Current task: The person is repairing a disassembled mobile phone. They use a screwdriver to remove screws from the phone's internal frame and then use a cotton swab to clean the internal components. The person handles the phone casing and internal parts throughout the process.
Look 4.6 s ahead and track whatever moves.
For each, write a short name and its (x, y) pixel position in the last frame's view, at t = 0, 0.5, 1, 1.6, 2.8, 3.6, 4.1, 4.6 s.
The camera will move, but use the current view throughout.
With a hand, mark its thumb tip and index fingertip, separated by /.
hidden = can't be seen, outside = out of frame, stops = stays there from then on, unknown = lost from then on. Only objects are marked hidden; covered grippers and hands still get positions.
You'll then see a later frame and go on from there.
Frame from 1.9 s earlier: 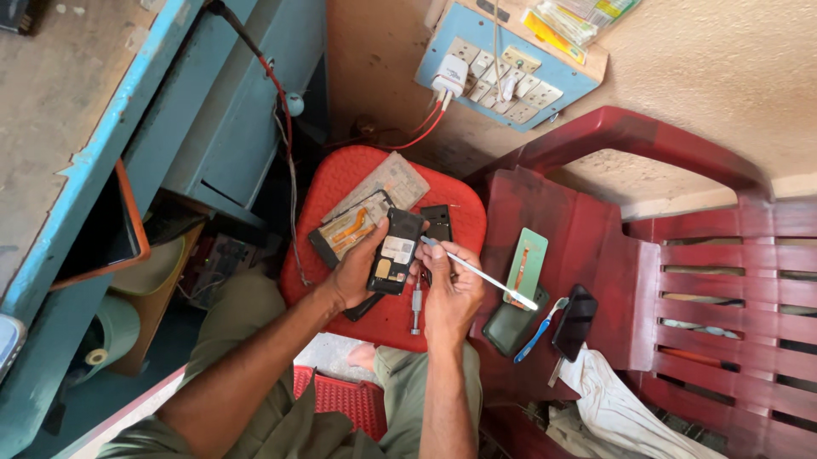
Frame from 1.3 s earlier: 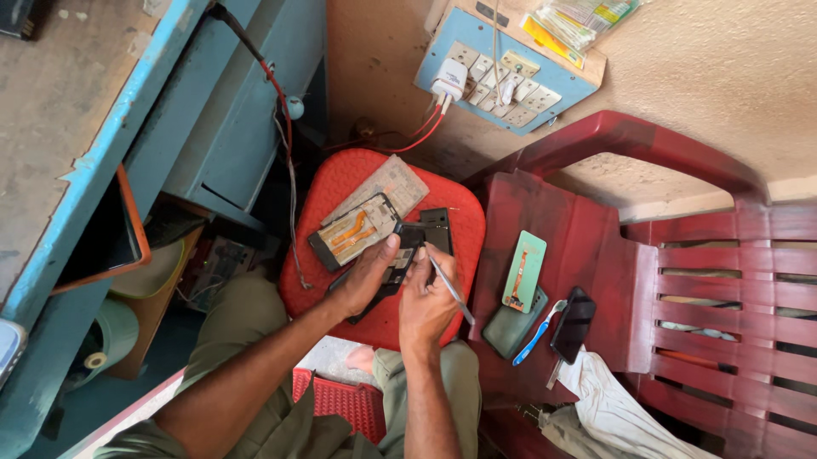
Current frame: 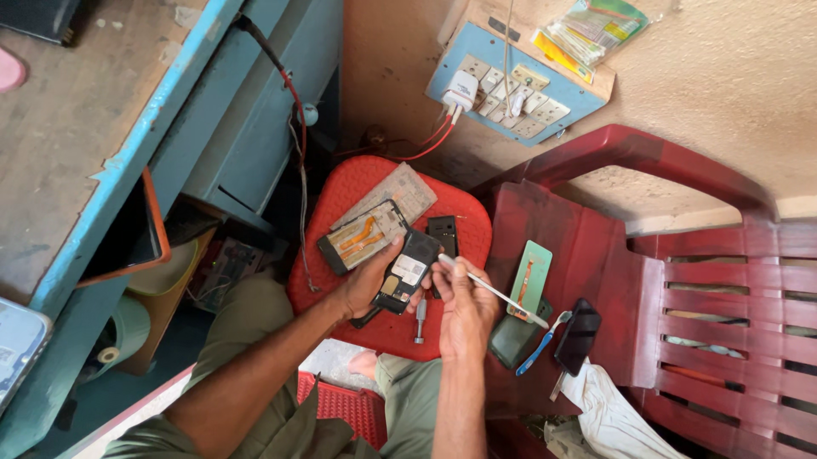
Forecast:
thin metal pry tool: (493, 291) (462, 290) (465, 287) (456, 303) (430, 298) (466, 318) (461, 321) (431, 315)
right hand: (460, 269)/(458, 260) (425, 266)/(428, 265) (427, 267)/(428, 264) (423, 270)/(426, 270) (413, 269)/(418, 271) (433, 293)/(432, 289) (427, 294)/(427, 290) (414, 288)/(415, 291)

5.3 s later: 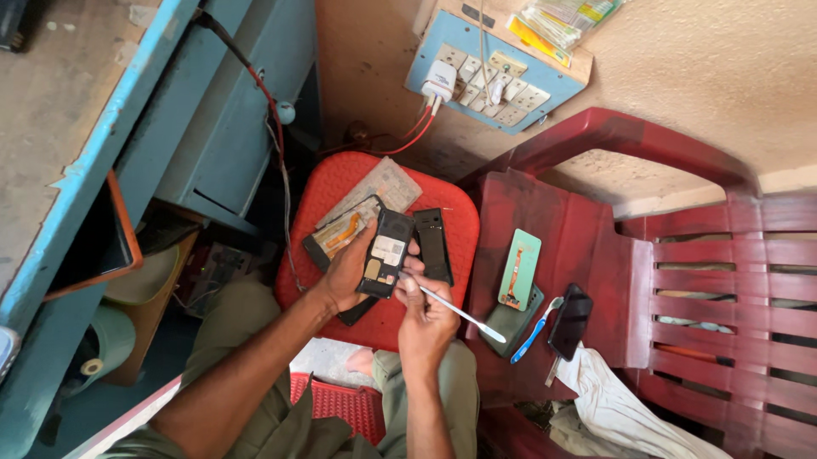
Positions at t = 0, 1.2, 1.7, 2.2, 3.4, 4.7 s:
black keypad phone body: (386, 254) (389, 250) (388, 253) (387, 252) (421, 289) (409, 283)
thin metal pry tool: (452, 307) (428, 328) (419, 329) (441, 329) (483, 294) (475, 308)
left hand: (369, 220)/(413, 246) (386, 267)/(407, 225) (386, 264)/(405, 226) (385, 261)/(407, 222) (425, 286)/(434, 288) (409, 275)/(416, 282)
right hand: (412, 282)/(411, 281) (394, 294)/(399, 283) (390, 290)/(396, 281) (411, 293)/(410, 284) (452, 260)/(453, 248) (433, 289)/(435, 277)

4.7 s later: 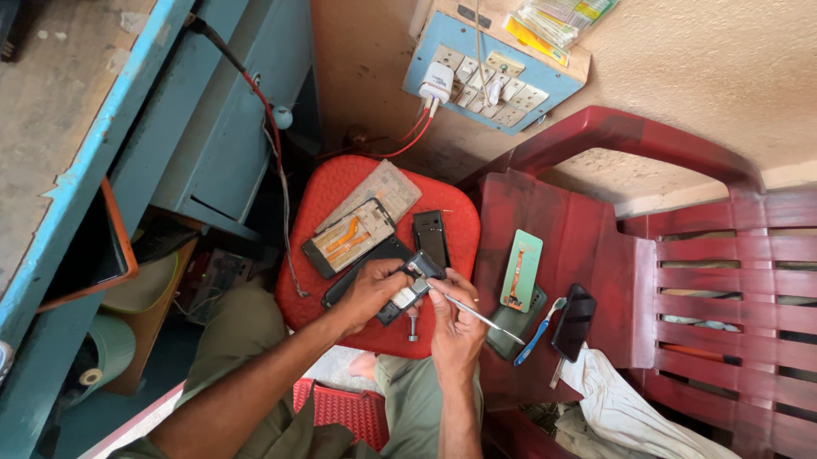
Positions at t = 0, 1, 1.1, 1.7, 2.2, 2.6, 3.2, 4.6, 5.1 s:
black keypad phone body: (408, 288) (411, 289) (410, 289) (409, 289) (409, 292) (411, 293) (408, 285) (396, 269) (398, 274)
thin metal pry tool: (475, 312) (486, 307) (484, 308) (475, 306) (479, 302) (495, 307) (409, 268) (477, 309) (471, 305)
left hand: (408, 280)/(415, 287) (413, 279)/(424, 281) (412, 279)/(424, 280) (410, 278)/(420, 280) (413, 284)/(423, 280) (418, 275)/(428, 277) (399, 259)/(425, 258) (383, 238)/(416, 259) (386, 244)/(415, 263)
right hand: (433, 294)/(434, 282) (445, 288)/(444, 279) (441, 289)/(440, 280) (433, 290)/(432, 280) (435, 289)/(433, 281) (464, 292)/(463, 283) (412, 287)/(424, 273) (484, 296)/(442, 300) (431, 281)/(435, 274)

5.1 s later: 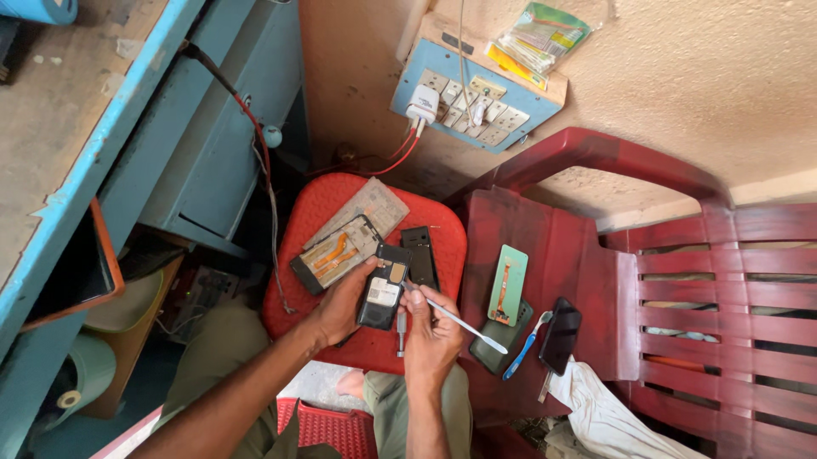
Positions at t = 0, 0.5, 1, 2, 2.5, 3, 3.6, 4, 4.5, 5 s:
black keypad phone body: (384, 288) (387, 286) (382, 285) (384, 298) (382, 295) (387, 280) (384, 299) (381, 301) (381, 305) (384, 319)
thin metal pry tool: (456, 317) (429, 317) (449, 312) (461, 307) (443, 311) (391, 309) (467, 304) (449, 311) (437, 311) (476, 267)
left hand: (372, 259)/(401, 277) (373, 267)/(388, 264) (371, 265)/(387, 257) (372, 278)/(404, 272) (374, 285)/(400, 255) (380, 290)/(390, 248) (376, 286)/(409, 260) (379, 288)/(407, 263) (380, 286)/(406, 267) (386, 288)/(411, 303)
right hand: (417, 294)/(421, 287) (407, 292)/(411, 285) (412, 288)/(415, 282) (415, 289)/(420, 284) (400, 287)/(404, 285) (386, 295)/(391, 292) (426, 280)/(426, 272) (420, 281)/(419, 276) (418, 282)/(417, 277) (433, 284)/(429, 282)

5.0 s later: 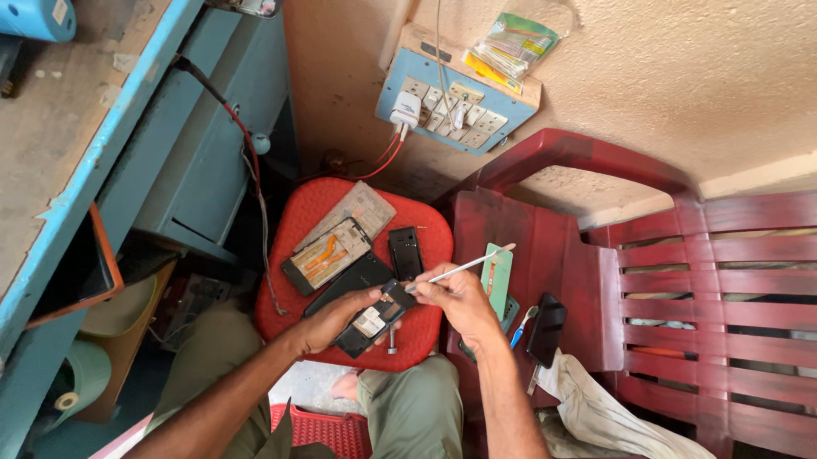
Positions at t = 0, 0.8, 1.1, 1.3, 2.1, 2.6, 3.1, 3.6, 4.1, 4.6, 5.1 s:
black keypad phone body: (374, 320) (342, 272) (342, 270) (347, 275) (358, 290) (359, 289) (360, 291) (362, 289) (363, 290) (364, 291) (346, 271)
thin metal pry tool: (462, 266) (452, 298) (379, 332) (371, 320) (357, 333) stops
small silver screwdriver: (393, 337) (393, 337) (393, 337) (393, 337) (404, 294) (390, 285) (392, 292) (389, 286) (398, 292) (402, 296) (421, 301)
left hand: (375, 290)/(400, 304) (334, 243)/(371, 243) (332, 238)/(370, 238) (339, 240)/(375, 249) (360, 259)/(389, 248) (361, 263)/(389, 249) (369, 274)/(389, 257) (373, 276)/(392, 258) (375, 278)/(393, 259) (375, 279)/(393, 261) (335, 238)/(369, 232)
right hand: (421, 284)/(418, 283) (423, 326)/(423, 312) (368, 364)/(377, 358) (374, 337)/(383, 336) (420, 296)/(421, 283) (401, 281)/(409, 275) (394, 287)/(405, 279) (399, 287)/(405, 274) (398, 284)/(404, 272) (398, 297)/(406, 281) (425, 300)/(423, 290)

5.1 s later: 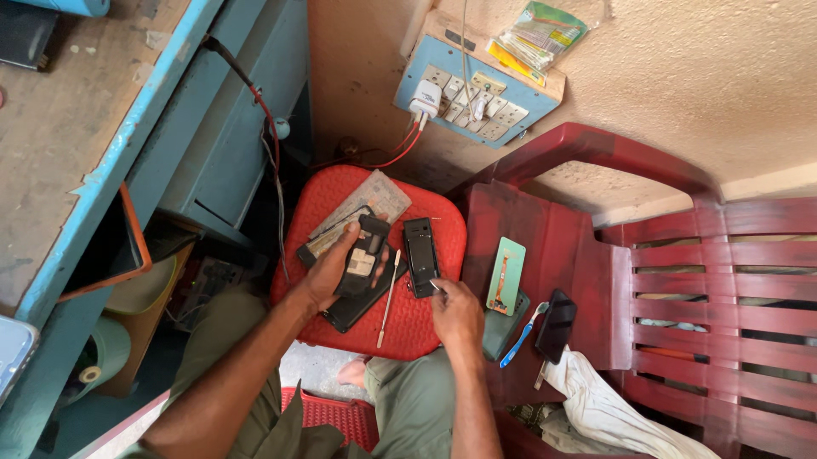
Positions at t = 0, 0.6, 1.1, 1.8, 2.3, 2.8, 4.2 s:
black keypad phone body: (363, 256) (372, 259) (378, 265) (364, 256) (390, 252) (383, 257) (389, 278)
black inner phone frame: hidden hidden (383, 266) (408, 312) (423, 249) (409, 249) hidden
left hand: (353, 223)/(386, 219) (356, 229)/(389, 230) (360, 234)/(393, 240) (356, 227)/(393, 245) (388, 219)/(410, 243) (379, 235)/(399, 250) (397, 290)/(401, 268)
right hand: (438, 289)/(436, 279) (363, 295)/(394, 272) (362, 294)/(393, 283) (396, 339)/(424, 323) (419, 240)/(420, 228) (408, 247)/(414, 240) (404, 278)/(396, 273)

